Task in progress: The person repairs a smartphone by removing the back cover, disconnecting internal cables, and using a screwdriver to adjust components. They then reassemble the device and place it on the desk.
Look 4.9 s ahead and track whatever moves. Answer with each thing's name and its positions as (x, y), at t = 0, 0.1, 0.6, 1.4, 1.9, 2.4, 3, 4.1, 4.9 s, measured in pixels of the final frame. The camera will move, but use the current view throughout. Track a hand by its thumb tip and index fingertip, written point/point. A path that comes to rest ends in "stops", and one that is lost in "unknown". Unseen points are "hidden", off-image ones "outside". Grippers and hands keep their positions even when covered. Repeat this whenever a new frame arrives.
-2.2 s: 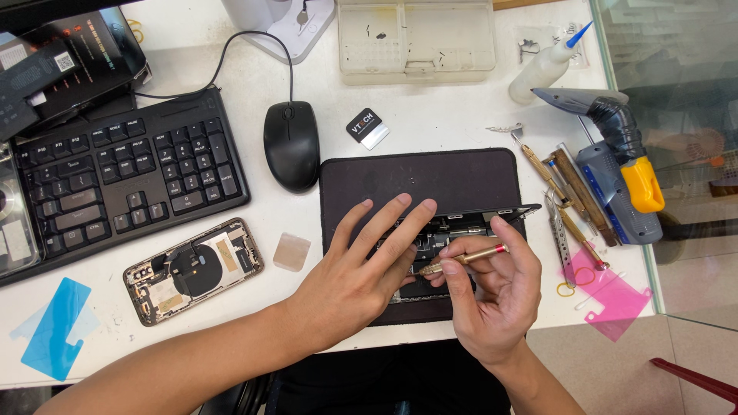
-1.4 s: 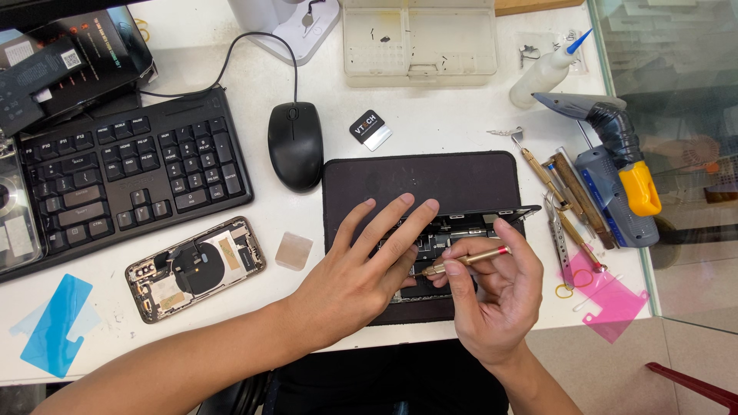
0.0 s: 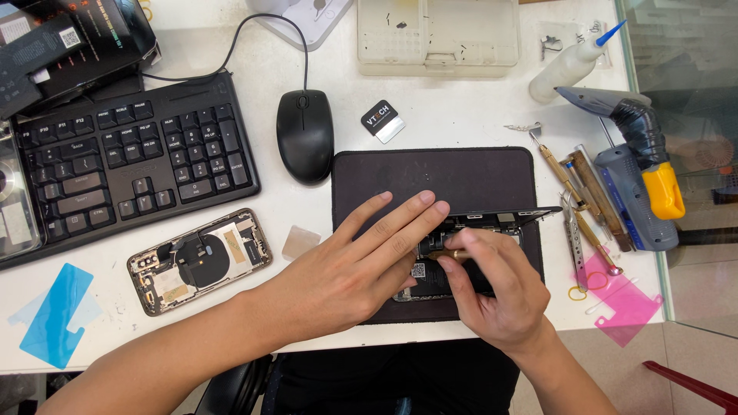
gold precision screwdriver with red band: (452, 254) (454, 256) (451, 254) (453, 255) (455, 257) (477, 277) (472, 276) stops
left hand: (408, 281)/(429, 231) (409, 281)/(428, 234) (407, 277)/(426, 238) (410, 279)/(414, 247) (410, 282)/(417, 249) (407, 286)/(403, 254) (407, 293)/(402, 257) stops
right hand: (446, 256)/(470, 231) (447, 259)/(459, 236) (438, 257)/(446, 234) (446, 258)/(445, 241) (435, 255)/(456, 236) (472, 277)/(533, 244) (466, 278)/(523, 244) (466, 275)/(515, 243) (467, 276)/(516, 244)

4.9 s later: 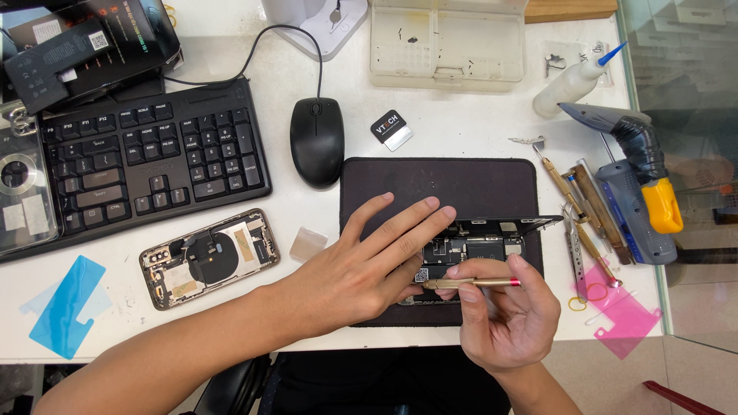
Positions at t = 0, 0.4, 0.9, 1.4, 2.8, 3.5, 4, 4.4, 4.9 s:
gold precision screwdriver with red band: (470, 282) (468, 283) (547, 322) (488, 251) (483, 243) (513, 252) (497, 254) stops
left hand: (413, 298)/(404, 268) (412, 295)/(401, 270) (417, 313)/(444, 247) (411, 333)/(451, 233) (413, 333)/(451, 232) (432, 299)/(434, 256) (431, 287)/(422, 269) stops
right hand: (468, 283)/(516, 253) (466, 285)/(511, 254) (543, 315)/(626, 302) (489, 255)/(520, 231) (480, 244)/(502, 220) (522, 253)/(562, 207) (505, 255)/(543, 204) stops

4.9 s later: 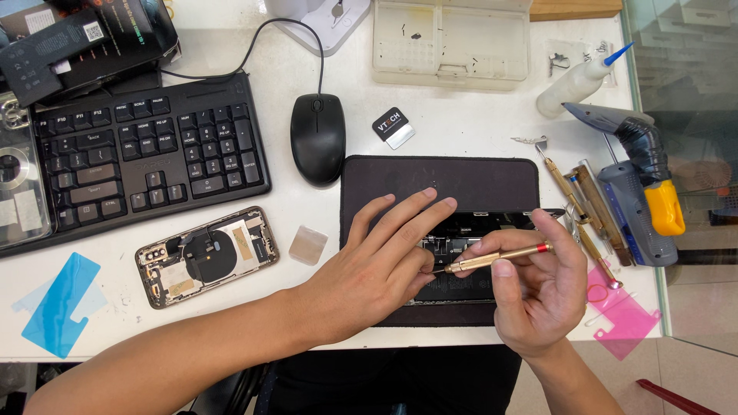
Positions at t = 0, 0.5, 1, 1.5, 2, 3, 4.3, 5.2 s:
gold precision screwdriver with red band: (497, 256) (527, 267) (494, 242) (483, 240) (474, 238) (474, 237) (609, 274) (579, 279)
black smartphone with loose screen: (465, 262) (465, 261) (468, 265) (466, 264) (467, 264) (466, 266) (470, 275) (474, 286)
left hand: (431, 285)/(418, 269) (429, 322)/(446, 238) (422, 328)/(452, 229) (419, 326)/(452, 229) (421, 328)/(452, 228) (421, 326)/(451, 231) (428, 326)/(452, 240) (427, 275)/(459, 236)
right hand: (504, 258)/(541, 208) (527, 267)/(585, 231) (495, 243)/(527, 213) (487, 240)/(513, 215) (475, 238)/(484, 216) (460, 231)/(479, 212) (626, 271)/(700, 250) (583, 263)/(595, 215)

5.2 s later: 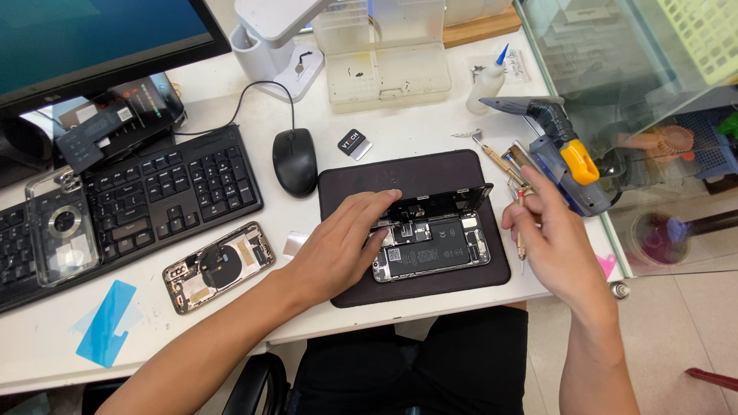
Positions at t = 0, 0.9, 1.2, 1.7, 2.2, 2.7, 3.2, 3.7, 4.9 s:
gold precision screwdriver with red band: (520, 225) hidden hidden hidden (497, 222) stops
black smartphone with loose screen: (430, 242) (427, 236) (428, 236) (429, 240) (432, 244) (437, 259) (426, 251) stops
left hand: (386, 234)/(394, 190) (380, 221)/(384, 197) (384, 225)/(387, 203) (385, 228)/(390, 207) (398, 277)/(405, 220) (404, 296)/(414, 229) (331, 372)/(315, 333) outside outside
right hand: (517, 210)/(519, 171) (477, 211)/(480, 168) (476, 212)/(479, 172) (478, 208)/(475, 185) (516, 244)/(500, 205) (636, 333)/(644, 304) (511, 285)/(504, 269) (294, 309)/(274, 316) outside

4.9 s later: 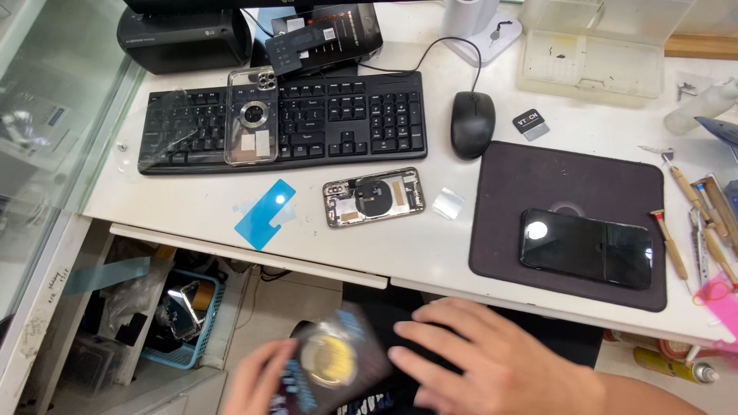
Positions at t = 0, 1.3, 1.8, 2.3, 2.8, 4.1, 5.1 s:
metal tin of tiny screws: (326, 363) (498, 389) outside outside (573, 350) (494, 196) (580, 185)
left hand: (308, 392)/(286, 340) (476, 364)/(515, 348) (494, 396)/(519, 379) (544, 390)/(578, 384) (559, 401)/(530, 279) (451, 239)/(479, 156) (528, 224)/(567, 147)
right hand: (441, 389)/(406, 346) (481, 365)/(497, 375) outside outside/(586, 388) (649, 321)/(617, 287) (576, 181)/(582, 176) (639, 196)/(625, 182)

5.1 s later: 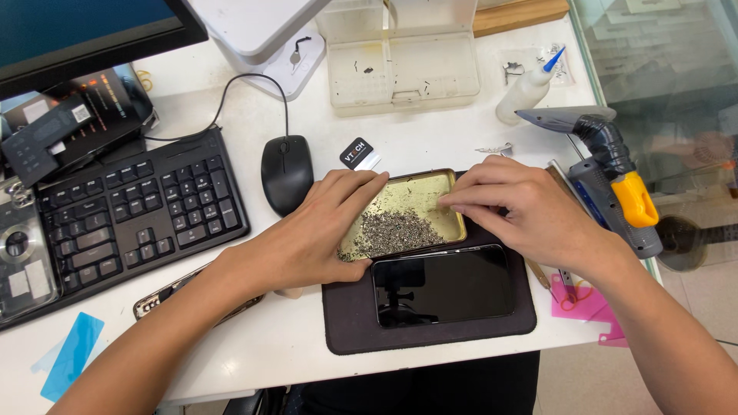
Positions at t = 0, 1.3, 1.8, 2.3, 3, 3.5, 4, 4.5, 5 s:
gold precision screwdriver with red band: (535, 269) (447, 175) (438, 231) (453, 217) (472, 167) (459, 149) (470, 153) (466, 155) (456, 170)
left hand: (364, 270)/(380, 174) (385, 301)/(376, 226) (390, 296)/(373, 227) (389, 284)/(371, 219) (397, 287)/(379, 222) (410, 295)/(392, 214) (423, 312)/(413, 222) (420, 297)/(405, 222) (402, 297)/(387, 225)
right hand: (458, 213)/(441, 201) (440, 191)/(432, 183) (445, 234)/(403, 211) (449, 224)/(414, 205) (453, 169)/(440, 178) (444, 176)/(481, 97) (447, 178)/(479, 102) (448, 178)/(474, 107) (439, 200)/(450, 135)

